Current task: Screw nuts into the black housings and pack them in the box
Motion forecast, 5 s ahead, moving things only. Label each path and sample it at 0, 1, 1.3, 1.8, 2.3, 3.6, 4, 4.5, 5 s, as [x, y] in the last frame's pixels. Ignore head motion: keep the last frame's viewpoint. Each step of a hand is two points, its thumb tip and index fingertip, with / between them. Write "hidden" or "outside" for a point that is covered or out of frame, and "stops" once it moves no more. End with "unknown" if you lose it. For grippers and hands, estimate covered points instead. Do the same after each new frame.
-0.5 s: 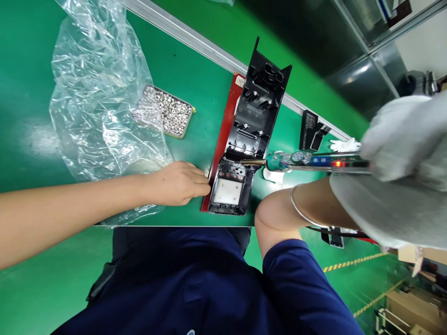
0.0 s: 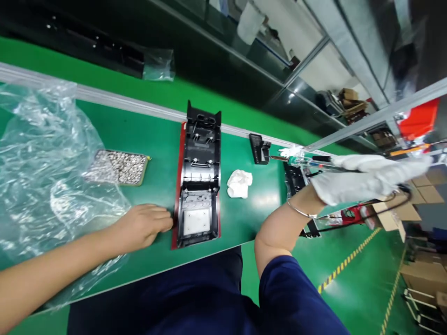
soldering iron: [318, 163] [279, 174] [271, 176] stops
black plastic housing: [200, 177] [200, 177] [200, 177] [200, 177] [200, 177] [198, 190] [150, 218] [147, 207] [329, 192]
clear plastic bag: [52, 177] [52, 177] [52, 177] [52, 177] [52, 177] [141, 214] [111, 238] [198, 297] [320, 184]
left hand: [159, 219]/[159, 231] [149, 214]/[155, 225] [150, 214]/[158, 225] [150, 219]/[155, 230] unknown

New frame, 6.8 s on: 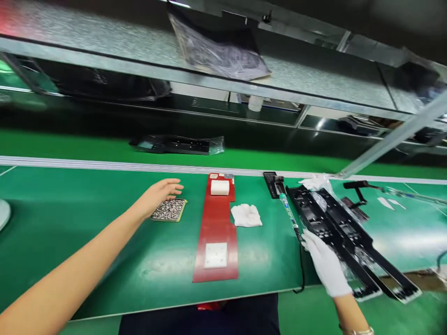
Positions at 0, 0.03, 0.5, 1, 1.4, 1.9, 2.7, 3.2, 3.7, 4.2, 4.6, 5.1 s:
black plastic housing: [173, 145] [173, 145] [173, 145] [173, 145] [175, 144] [191, 142] [205, 150] [195, 173] [114, 216] [95, 243] [104, 241] [109, 242]
clear plastic bag: [210, 145] [210, 145] [210, 145] [210, 145] [187, 145] [167, 141] [134, 152] [96, 238] [73, 261] stops
left hand: [180, 184]/[180, 183] [178, 178]/[178, 178] [142, 137]/[137, 138] [130, 152]/[128, 149] [132, 155]/[133, 149] [134, 155]/[138, 151] [138, 162]/[141, 159] [83, 263]/[102, 258] unknown

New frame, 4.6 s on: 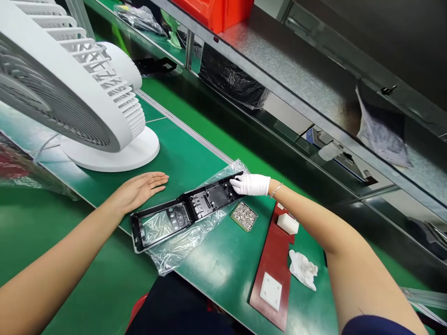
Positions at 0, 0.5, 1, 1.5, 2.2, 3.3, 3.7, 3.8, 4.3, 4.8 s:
soldering iron: [350, 299] [350, 299] [350, 299] [350, 299] [350, 299] [350, 299] [350, 299] [349, 291] outside [398, 284]
black plastic housing: [190, 208] [188, 209] [232, 210] [279, 251] [272, 244] [285, 250] stops
left hand: [156, 175]/[163, 175] [156, 176]/[164, 175] [159, 175]/[162, 176] [160, 182]/[162, 177] [163, 190]/[163, 182] unknown
right hand: [238, 187]/[238, 188] [226, 180]/[236, 179] [270, 174]/[274, 172] [295, 215]/[298, 212] [290, 210]/[290, 202] [333, 310]/[315, 297] [352, 311]/[352, 309] [360, 307]/[358, 301] outside [438, 330]/[411, 302]

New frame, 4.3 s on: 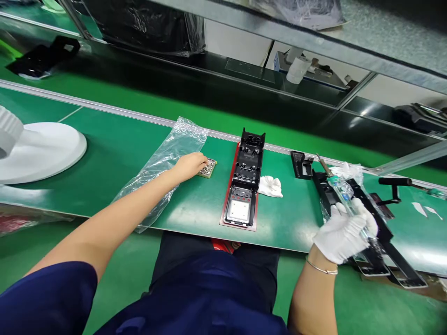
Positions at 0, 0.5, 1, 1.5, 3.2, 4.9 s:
soldering iron: [342, 194] [333, 155] [322, 159] [335, 166] [351, 172] [343, 164]
left hand: [205, 164]/[205, 167] [208, 167]/[205, 170] [235, 181]/[228, 185] [248, 188]/[242, 190] [222, 170]/[214, 173] unknown
right hand: [361, 214]/[357, 211] [359, 173]/[348, 165] [343, 177]/[328, 169] [346, 179]/[333, 168] [346, 178]/[329, 170] [347, 181]/[341, 178]

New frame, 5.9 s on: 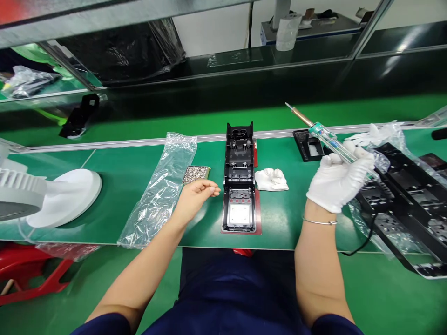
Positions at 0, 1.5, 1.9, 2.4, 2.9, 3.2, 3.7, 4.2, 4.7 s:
left hand: [217, 188]/[213, 187] [230, 194]/[230, 191] [229, 197]/[230, 188] [229, 198]/[229, 189] [234, 203]/[234, 192] [245, 200]/[248, 187] [233, 200]/[233, 189] [230, 200]/[229, 188] [242, 198]/[247, 187]
right hand: [377, 154]/[355, 152] [376, 153]/[352, 148] [376, 154]/[351, 149] [373, 154]/[351, 149] [370, 154]/[348, 149] [361, 155]/[347, 149] stops

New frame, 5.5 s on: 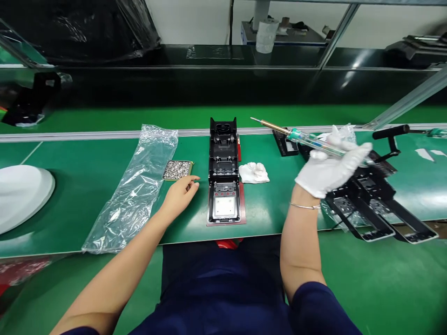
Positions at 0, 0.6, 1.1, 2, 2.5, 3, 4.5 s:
soldering iron: [309, 141] [257, 155] [252, 156] [229, 149] [225, 149] [231, 154] [221, 155]
left hand: [196, 182]/[199, 179] [201, 163]/[203, 155] [205, 168]/[208, 158] [210, 172]/[211, 159] stops
right hand: [374, 145]/[336, 141] [356, 111]/[272, 124] [292, 100]/[270, 105] [244, 95]/[241, 125] [228, 97]/[229, 108] [252, 99]/[243, 128] [224, 88]/[220, 98]

